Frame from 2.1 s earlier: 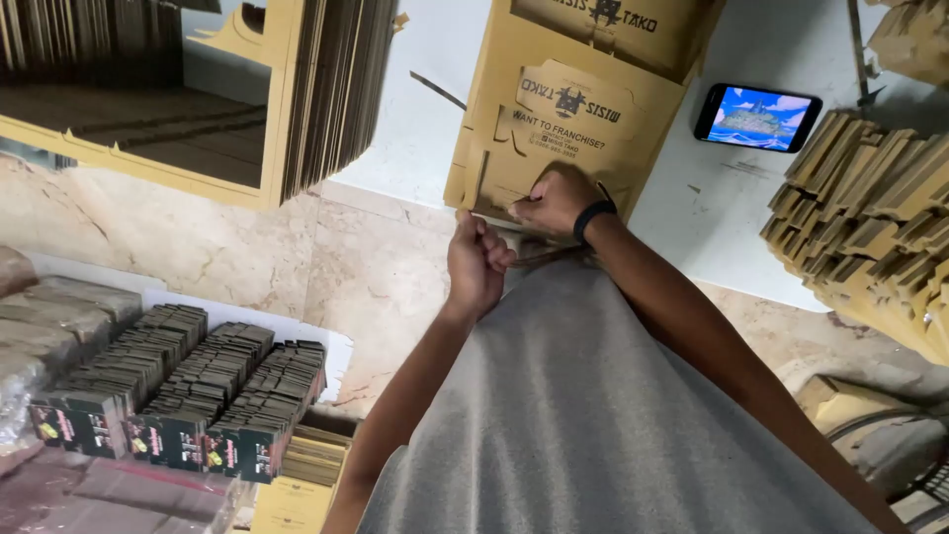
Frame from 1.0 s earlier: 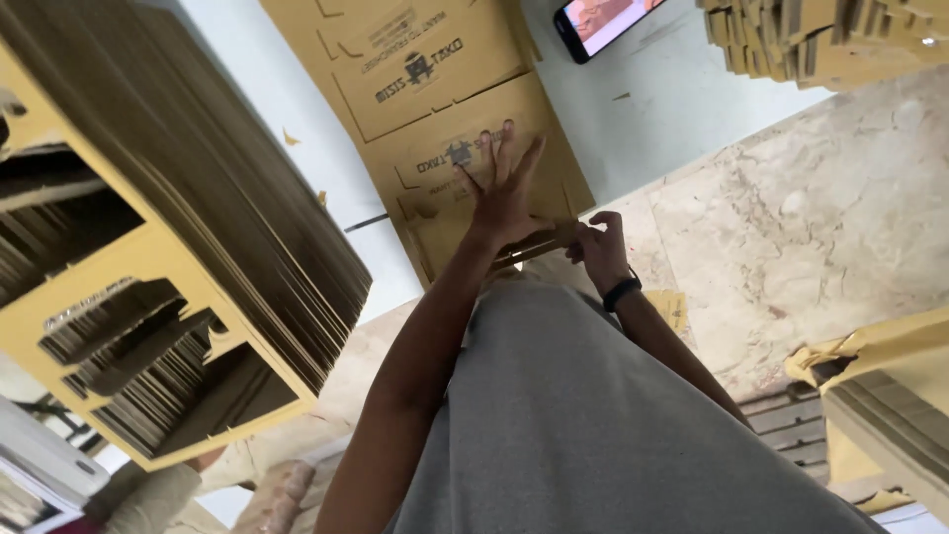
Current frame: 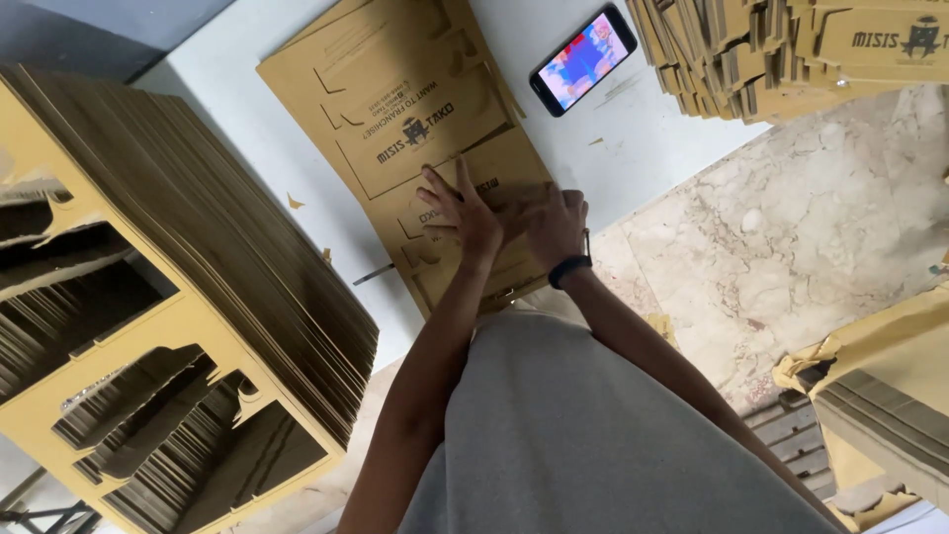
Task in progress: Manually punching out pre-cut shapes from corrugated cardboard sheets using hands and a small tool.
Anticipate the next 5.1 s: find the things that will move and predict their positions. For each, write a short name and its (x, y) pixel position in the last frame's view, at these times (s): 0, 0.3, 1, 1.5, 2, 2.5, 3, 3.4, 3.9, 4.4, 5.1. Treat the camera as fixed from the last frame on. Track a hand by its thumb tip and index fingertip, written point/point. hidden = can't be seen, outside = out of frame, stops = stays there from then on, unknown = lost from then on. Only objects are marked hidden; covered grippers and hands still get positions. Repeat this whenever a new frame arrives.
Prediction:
left hand: (510, 207)/(460, 156) (517, 201)/(456, 156) (504, 181)/(447, 153) (513, 185)/(440, 161) (517, 204)/(452, 157) (529, 227)/(474, 156) (525, 230)/(474, 156) (521, 228)/(471, 156) (509, 187)/(438, 159) (506, 182)/(436, 159) (507, 178)/(434, 155)
right hand: (536, 215)/(550, 186) (541, 193)/(551, 188) (541, 201)/(545, 195) (534, 213)/(540, 209) (536, 214)/(535, 220) (535, 211)/(533, 225) (541, 198)/(532, 214) (537, 199)/(539, 217) (528, 191)/(540, 185) (532, 173)/(521, 190) (525, 156)/(522, 176)

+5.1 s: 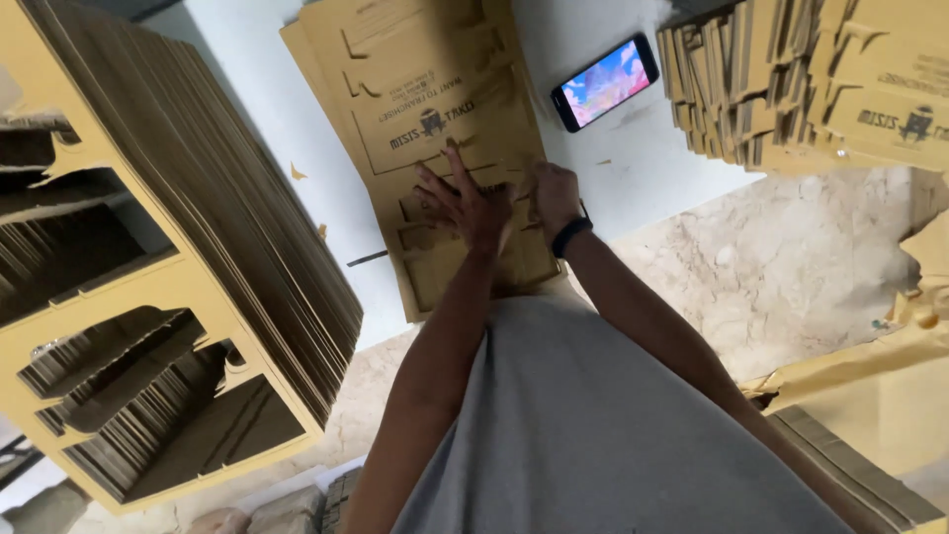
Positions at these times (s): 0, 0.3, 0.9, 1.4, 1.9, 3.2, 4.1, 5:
cardboard offcut frame bundle: (448, 160) (447, 155) (450, 159) (448, 161) (450, 161) (497, 248) (400, 316) outside
left hand: (513, 181)/(447, 147) (494, 202)/(437, 154) (402, 201)/(381, 162) (396, 198)/(375, 167) (407, 205)/(384, 167) (428, 318)/(399, 273) (283, 452)/(159, 451) outside
right hand: (536, 164)/(531, 183) (545, 166)/(533, 181) (536, 167)/(528, 180) (515, 178)/(522, 96) (510, 171)/(512, 112) (585, 235)/(592, 183) (599, 244)/(612, 154) (39, 447)/outside

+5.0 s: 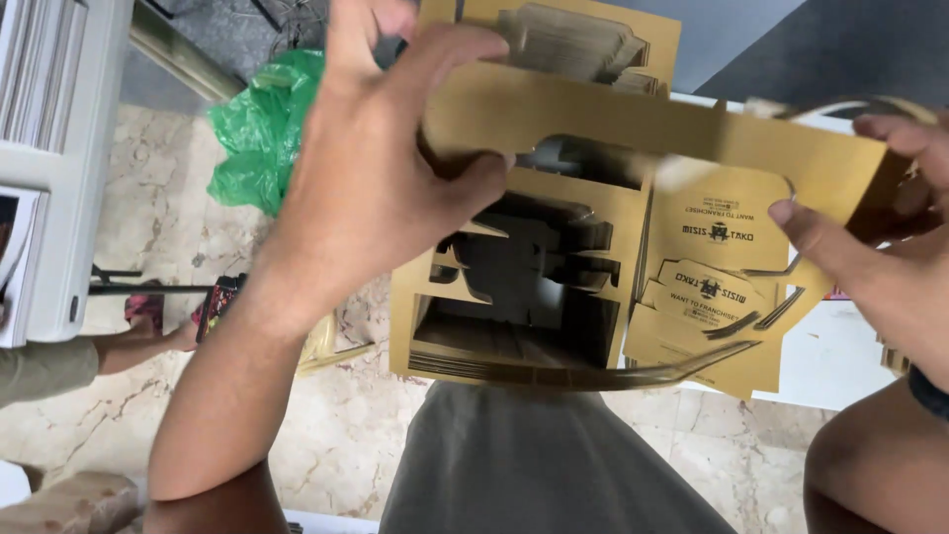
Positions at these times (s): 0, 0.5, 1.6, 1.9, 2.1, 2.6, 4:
cardboard offcut frame bundle: (645, 126) (540, 179) (548, 185) (549, 182) (550, 183) (554, 188) (535, 182)
left hand: (483, 155)/(498, 52) (469, 197)/(466, 147) (456, 195)/(463, 162) (447, 191)/(462, 156) (473, 197)/(464, 120) (447, 190)/(461, 168) (617, 361)/(628, 356)
right hand: (781, 209)/(857, 130) (597, 219)/(630, 171) (654, 145)/(677, 130) (650, 30)/(700, 25) (633, 37)/(657, 2) (644, 45)/(652, 29) (734, 333)/(734, 330)

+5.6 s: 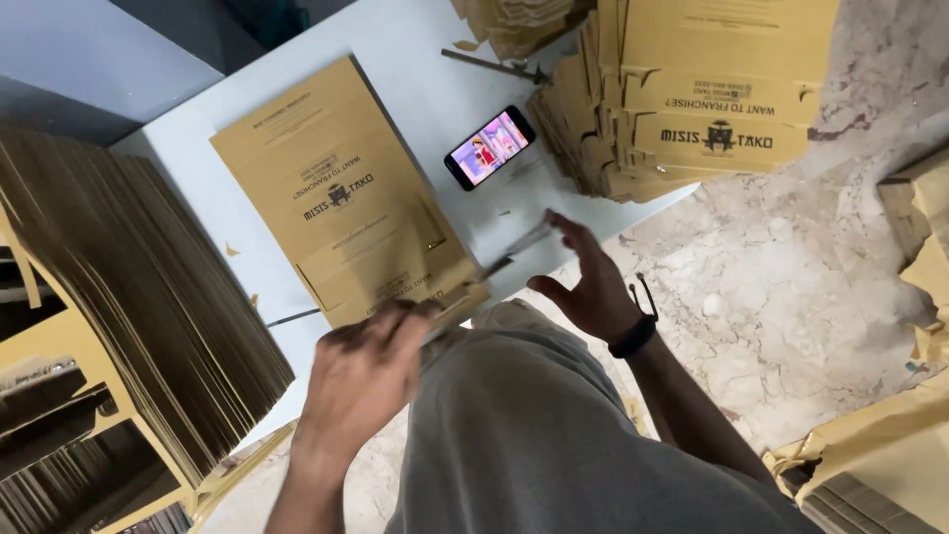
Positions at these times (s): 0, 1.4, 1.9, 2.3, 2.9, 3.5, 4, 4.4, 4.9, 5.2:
bundle of printed cardboard box blanks: (445, 304) (397, 278) (395, 278) (387, 280) (347, 223) (325, 188) (356, 222) (392, 279) (399, 279) (400, 278)
left hand: (389, 340)/(429, 313) (354, 350)/(346, 342) (351, 337)/(343, 337) (385, 338)/(342, 317) (341, 222)/(332, 237) (301, 161)/(301, 179) (348, 207)/(346, 229) (434, 320)/(420, 302) (349, 359)/(340, 344) (336, 328)/(340, 324)
right hand: (529, 283)/(555, 217) (616, 230)/(617, 244) (471, 288)/(482, 265) (459, 274)/(470, 267) (443, 204)/(445, 203) (406, 181)/(408, 161) (429, 199)/(430, 197) (468, 274)/(465, 262) (472, 278)/(470, 261) (481, 270)/(485, 247)

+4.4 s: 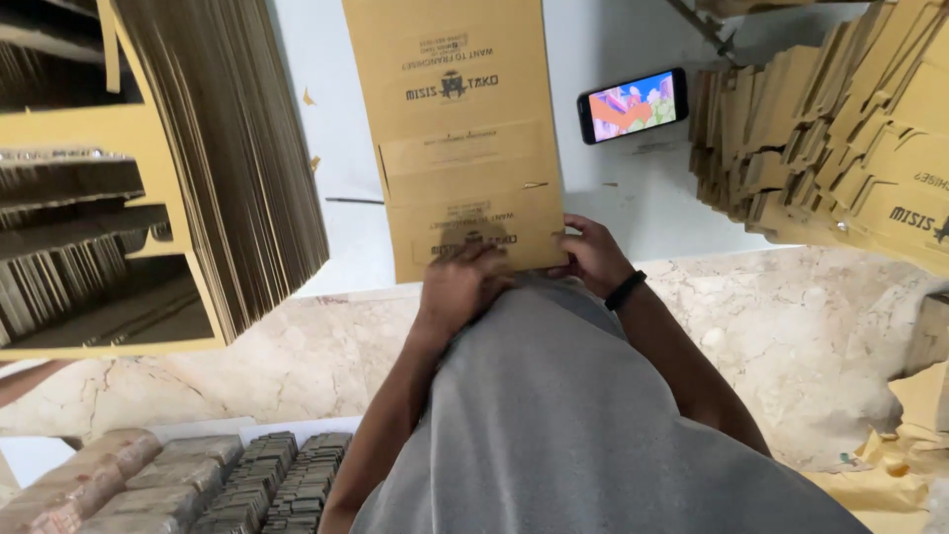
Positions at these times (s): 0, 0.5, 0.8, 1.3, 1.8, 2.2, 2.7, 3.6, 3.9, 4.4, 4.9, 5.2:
bundle of printed cardboard box blanks: (472, 203) (474, 205) (474, 203) (469, 193) (460, 185) (458, 184) (462, 184) (465, 183) (460, 185) (461, 188) (456, 176) (463, 176)
left hand: (507, 269)/(500, 244) (394, 264)/(388, 244) (394, 229)/(396, 224) (404, 218)/(396, 222) (395, 215)/(393, 226) (400, 207)/(392, 227) (396, 214)/(388, 232) (407, 224)/(401, 237) (412, 221)/(406, 225) (417, 232)/(403, 232) (406, 216)/(396, 217) (418, 234)/(391, 226)
right hand: (553, 233)/(550, 217) (553, 237)/(554, 217) (561, 232)/(574, 209) (413, 192)/(422, 215) (400, 198)/(416, 221) (381, 218)/(412, 236) (411, 229)/(427, 242) (409, 220)/(433, 238) (409, 219)/(434, 239) (425, 222)/(440, 236) (425, 222)/(432, 231) (443, 213)/(465, 234)

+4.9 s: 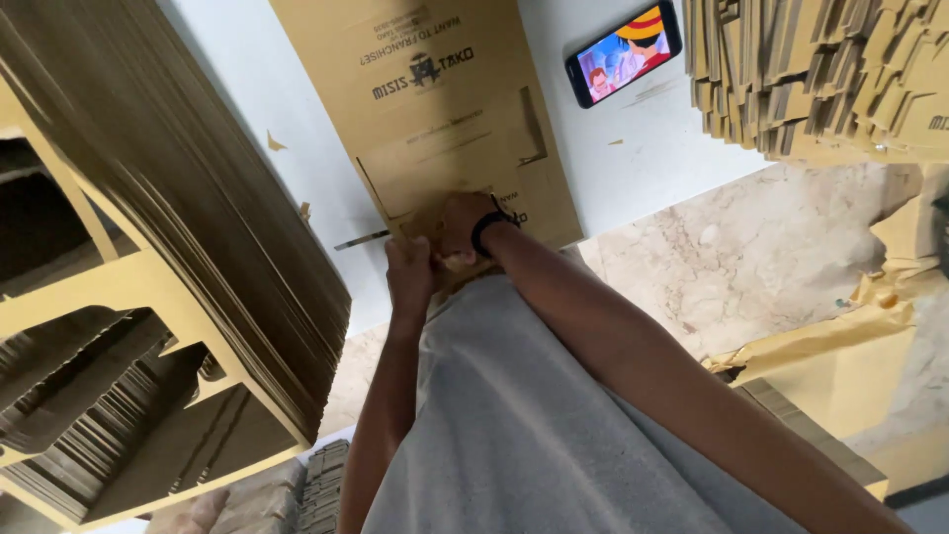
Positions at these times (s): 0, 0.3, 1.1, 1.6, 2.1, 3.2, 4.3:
bundle of printed cardboard box blanks: (463, 185) (474, 188) (484, 210) (488, 208) (485, 210) stops
left hand: (424, 242)/(410, 242) (445, 259)/(412, 256) (547, 177)/(484, 130) (566, 202)/(496, 144) (567, 200)/(488, 143) (566, 224)/(510, 152) (549, 220)/(514, 153)
right hand: (446, 243)/(457, 251) (468, 234)/(496, 248) (564, 211)/(566, 218) (570, 198)/(570, 190) (571, 199)/(567, 189) (576, 224)/(577, 218) (549, 232)/(558, 233)

